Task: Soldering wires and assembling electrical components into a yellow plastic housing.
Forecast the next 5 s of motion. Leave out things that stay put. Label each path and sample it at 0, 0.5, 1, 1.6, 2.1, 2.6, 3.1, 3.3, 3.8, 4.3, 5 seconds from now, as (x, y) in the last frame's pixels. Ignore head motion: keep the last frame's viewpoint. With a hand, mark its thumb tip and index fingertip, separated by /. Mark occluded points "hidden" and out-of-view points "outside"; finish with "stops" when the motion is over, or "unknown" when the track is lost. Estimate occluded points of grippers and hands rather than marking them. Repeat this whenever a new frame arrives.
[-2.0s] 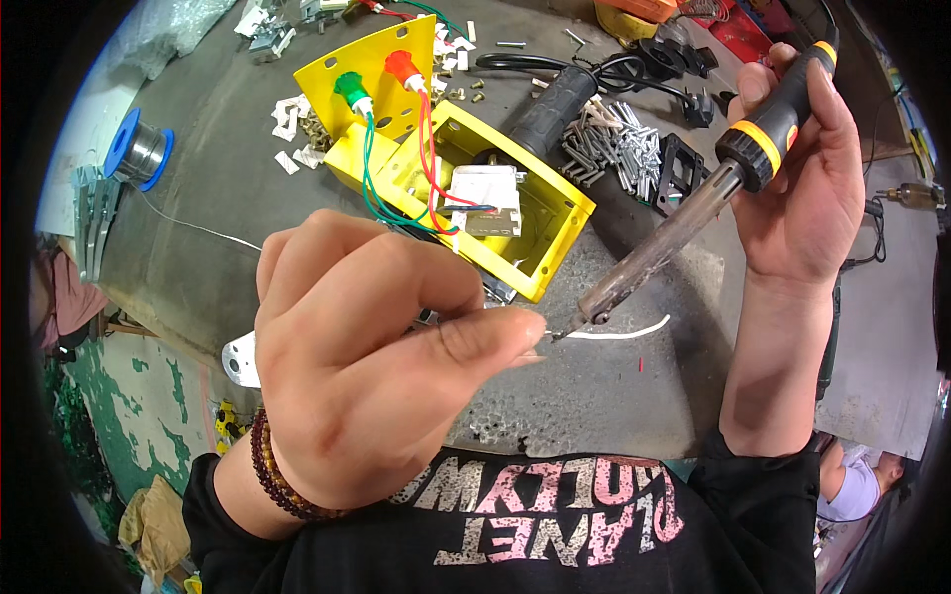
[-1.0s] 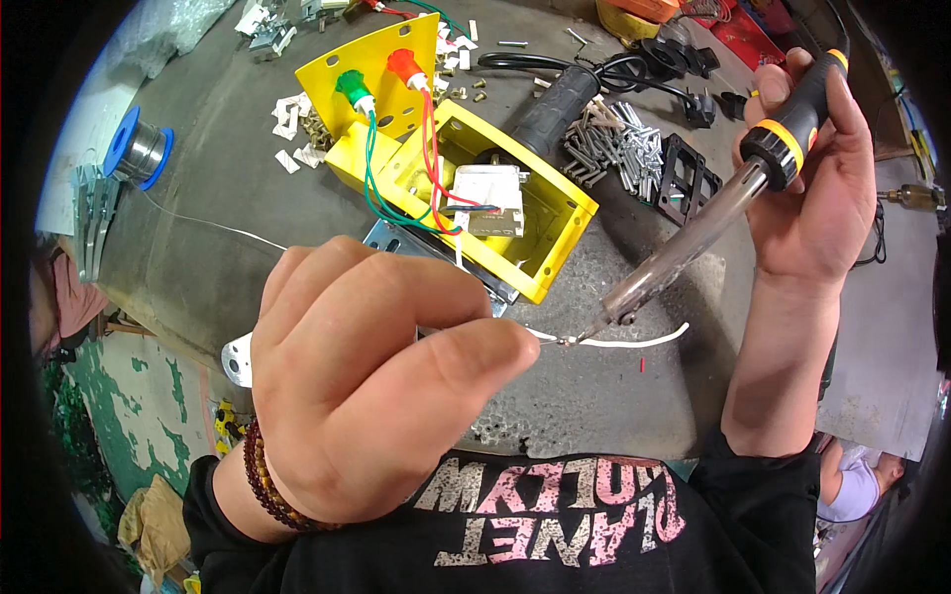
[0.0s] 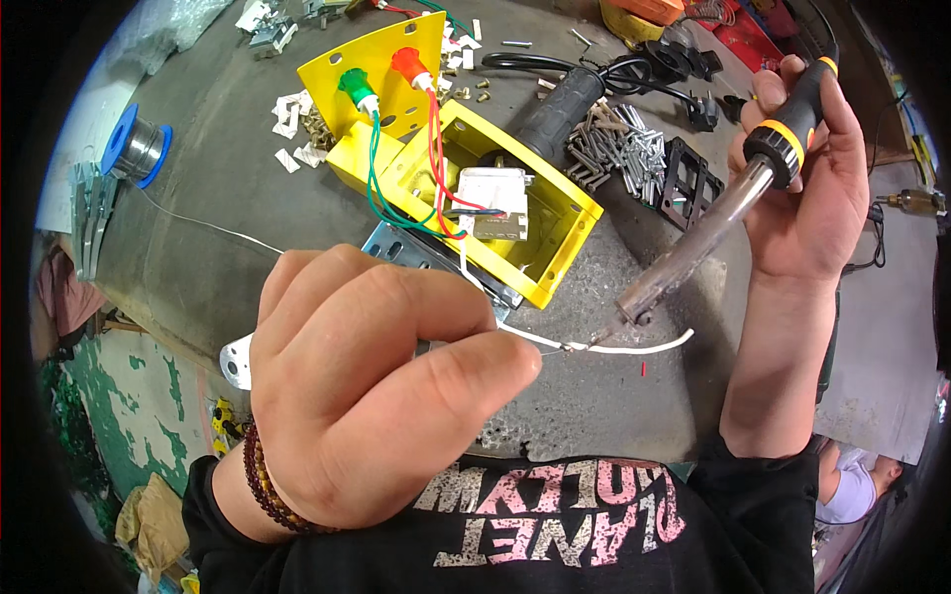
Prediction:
black and yellow soldering iron: (767, 163) hidden (755, 24) (742, 20) stops
thin silver solder wire: (251, 239) (254, 154) (267, 80) stops
white insulated wire: (630, 350) (630, 350) (630, 350) (609, 345) (606, 329) (605, 325) (605, 319) (653, 324) (626, 186) (530, 301) (515, 312)
left hand: (457, 367)/(501, 354) (128, 169)/(106, 114) (268, 261)/(227, 178) (467, 350)/(491, 330) (462, 324)/(491, 306) (472, 327)/(493, 303) (468, 324)/(484, 306) (446, 338)/(444, 300) (398, 394)/(362, 378) (462, 374)/(453, 346) (334, 354)/(219, 319)

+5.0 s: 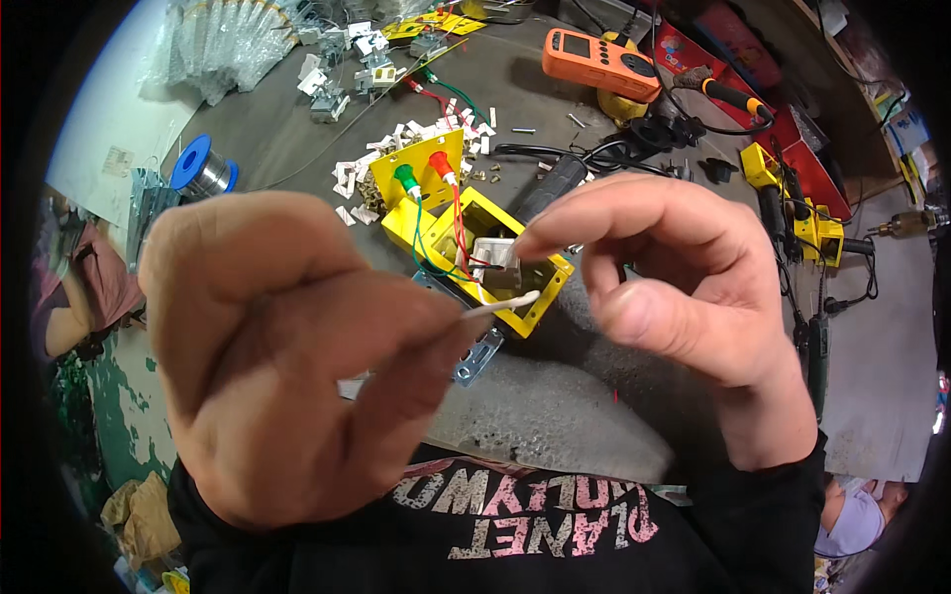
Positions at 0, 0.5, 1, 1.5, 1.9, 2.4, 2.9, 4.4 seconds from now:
white insulated wire: (502, 304) (525, 323) (557, 237) (589, 240) (541, 232) (536, 228) (520, 249) (479, 268)
yellow plastic housing assembly: (493, 258) (493, 258) (493, 258) (493, 258) (493, 258) (477, 234) (468, 237) (441, 243)
left hand: (419, 334)/(387, 302) (426, 365)/(410, 320) (471, 394)/(421, 336) (489, 314)/(511, 292) (478, 252)/(489, 225) (398, 365)/(401, 344) (414, 355)/(411, 336) (411, 346)/(394, 324)
right hand: (606, 319)/(548, 243) (562, 345)/(550, 310) (605, 244)/(596, 225) (612, 262)/(614, 249) (584, 290)/(569, 263) (552, 304)/(530, 278) (553, 308)/(509, 284) (519, 329)/(490, 260)

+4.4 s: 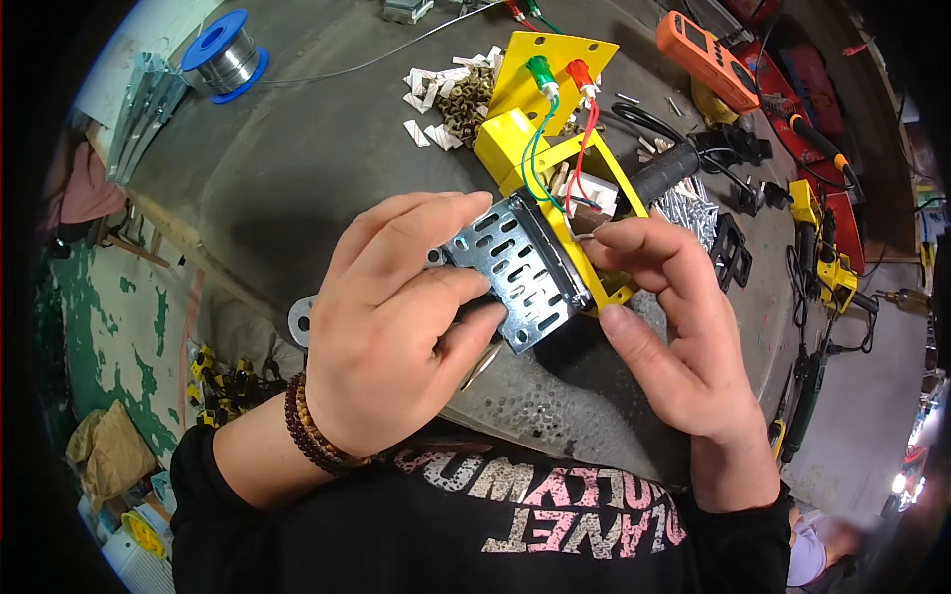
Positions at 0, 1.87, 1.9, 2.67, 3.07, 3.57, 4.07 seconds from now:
white insulated wire: (585, 238) (615, 237) (615, 237) (641, 232) (620, 250) (605, 254) (603, 251)
left hand: (474, 312)/(468, 285) (462, 317)/(465, 295) (463, 317)/(466, 295) (465, 323)/(465, 299) (465, 325)/(462, 299) (470, 346)/(475, 314) (468, 335)/(469, 311)
right hand: (612, 316)/(607, 233) (615, 266)/(618, 253) (611, 269)/(615, 255) (642, 247)/(638, 242) (617, 269)/(613, 256) (607, 268)/(597, 258) (608, 266)/(604, 257)

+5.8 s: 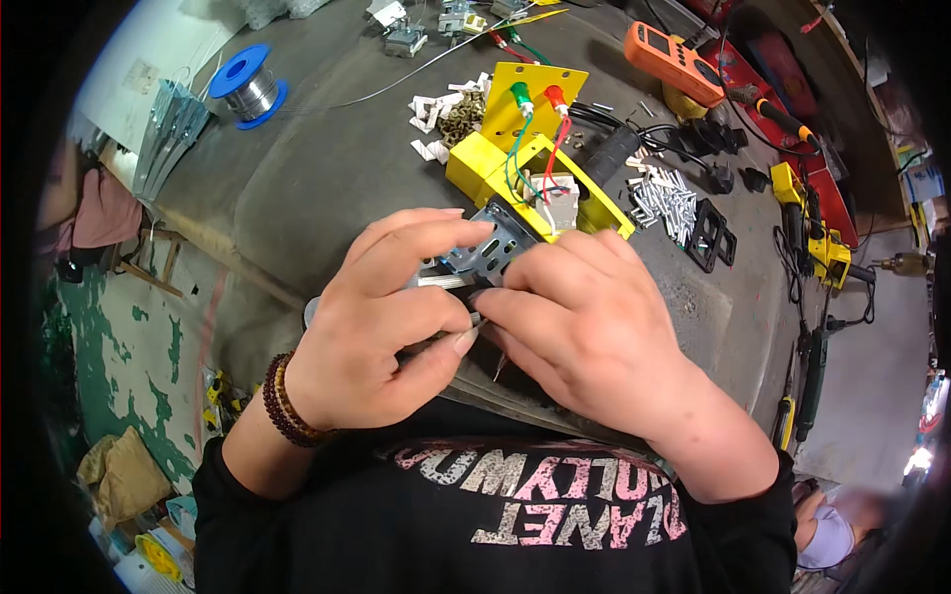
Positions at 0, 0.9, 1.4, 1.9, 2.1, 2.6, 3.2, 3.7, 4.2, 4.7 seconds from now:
white insulated wire: (480, 319) (504, 327) (492, 329) hidden hidden hidden hidden hidden hidden (491, 305)
triangular metal bracket: (314, 312) (314, 312) (314, 312) (414, 311) (421, 317) (404, 306) (411, 314) (333, 303) stops
white insulating sleeve: (471, 319) (471, 319) (471, 319) (462, 320) (466, 320) (468, 314) (488, 310) (500, 310) (481, 300) (468, 309)
left hand: (446, 339)/(446, 326) (474, 330)/(474, 314) (457, 340)/(458, 291) (437, 354)/(420, 280) (436, 350)/(418, 285) (430, 348)/(407, 279) (426, 342)/(416, 282) (471, 335)/(472, 300) (470, 317)/(478, 279) (458, 325)/(456, 300)
right hand: (521, 334)/(503, 304) (535, 325)/(527, 311) (525, 327)/(513, 308) (508, 335)/(510, 321) (514, 335)/(518, 321) (519, 331)/(530, 313) (535, 319)/(540, 300) (538, 312)/(549, 295) (522, 323)/(531, 286) (509, 314)/(511, 292)

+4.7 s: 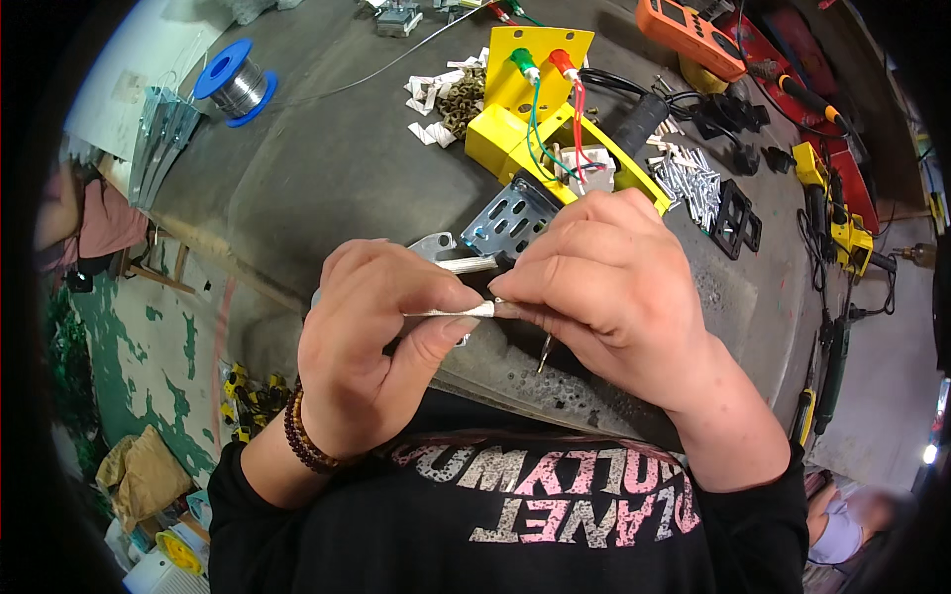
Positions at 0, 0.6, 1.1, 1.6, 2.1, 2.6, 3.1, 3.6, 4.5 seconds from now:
white insulated wire: (499, 301) hidden hidden (577, 201) (577, 201) (581, 197) (603, 171) (603, 198) (616, 207)
yellow plastic housing assembly: (574, 162) (574, 162) (574, 162) (574, 162) (584, 177) (577, 164) (577, 164) (575, 173) (581, 181)
white insulating sleeve: (473, 310) (490, 302) (489, 287) (517, 286) (505, 283) (504, 286) (511, 287) (506, 286) (523, 303)
left hand: (463, 326)/(459, 300) (455, 308)/(456, 291) (457, 302)/(461, 291) (483, 299)/(492, 293) (480, 295)/(492, 299) (486, 301)/(489, 303) (492, 303)/(500, 292) (487, 294)/(493, 295) (512, 315)/(518, 312)
right hand: (520, 312)/(520, 289) (521, 316)/(524, 295) (545, 304)/(537, 273) (646, 210)/(649, 178) (618, 199)/(608, 149) (605, 221)/(615, 203) (627, 193)/(633, 175) (632, 200)/(623, 162) (639, 223)/(636, 195)

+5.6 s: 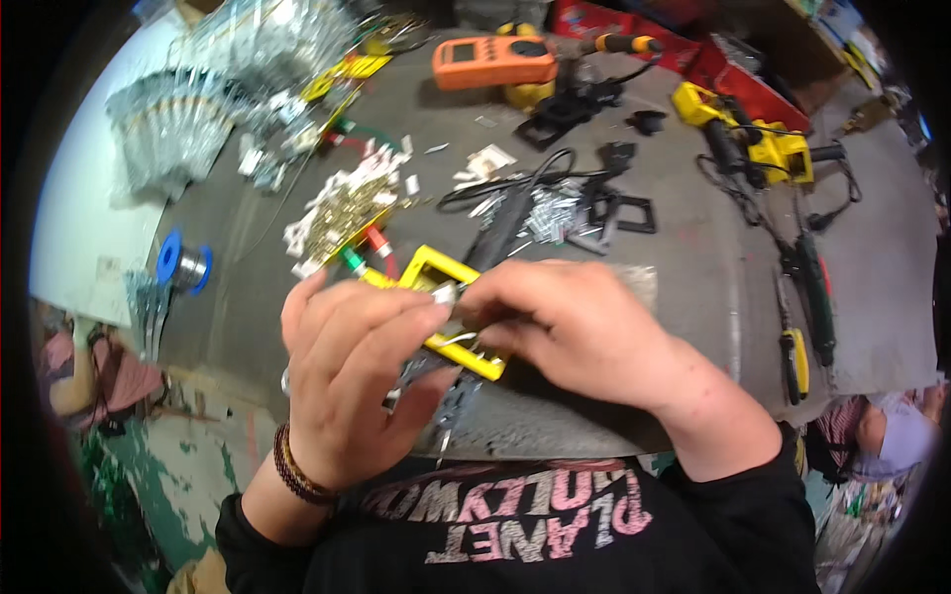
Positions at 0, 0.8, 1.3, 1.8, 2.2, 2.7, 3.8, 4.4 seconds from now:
white insulated wire: (458, 339) (520, 359) (520, 359) hidden hidden hidden hidden hidden
small black lighter: hidden hidden hidden hidden hidden hidden (900, 395) (891, 429)
left hand: (427, 365)/(429, 316) outside unknown
right hand: (491, 328)/(483, 301) (835, 315)/(834, 308) (740, 360)/(748, 352) (730, 372)/(736, 364) (874, 392)/(876, 386) (916, 375)/(915, 369) (912, 391)/(911, 395) unknown

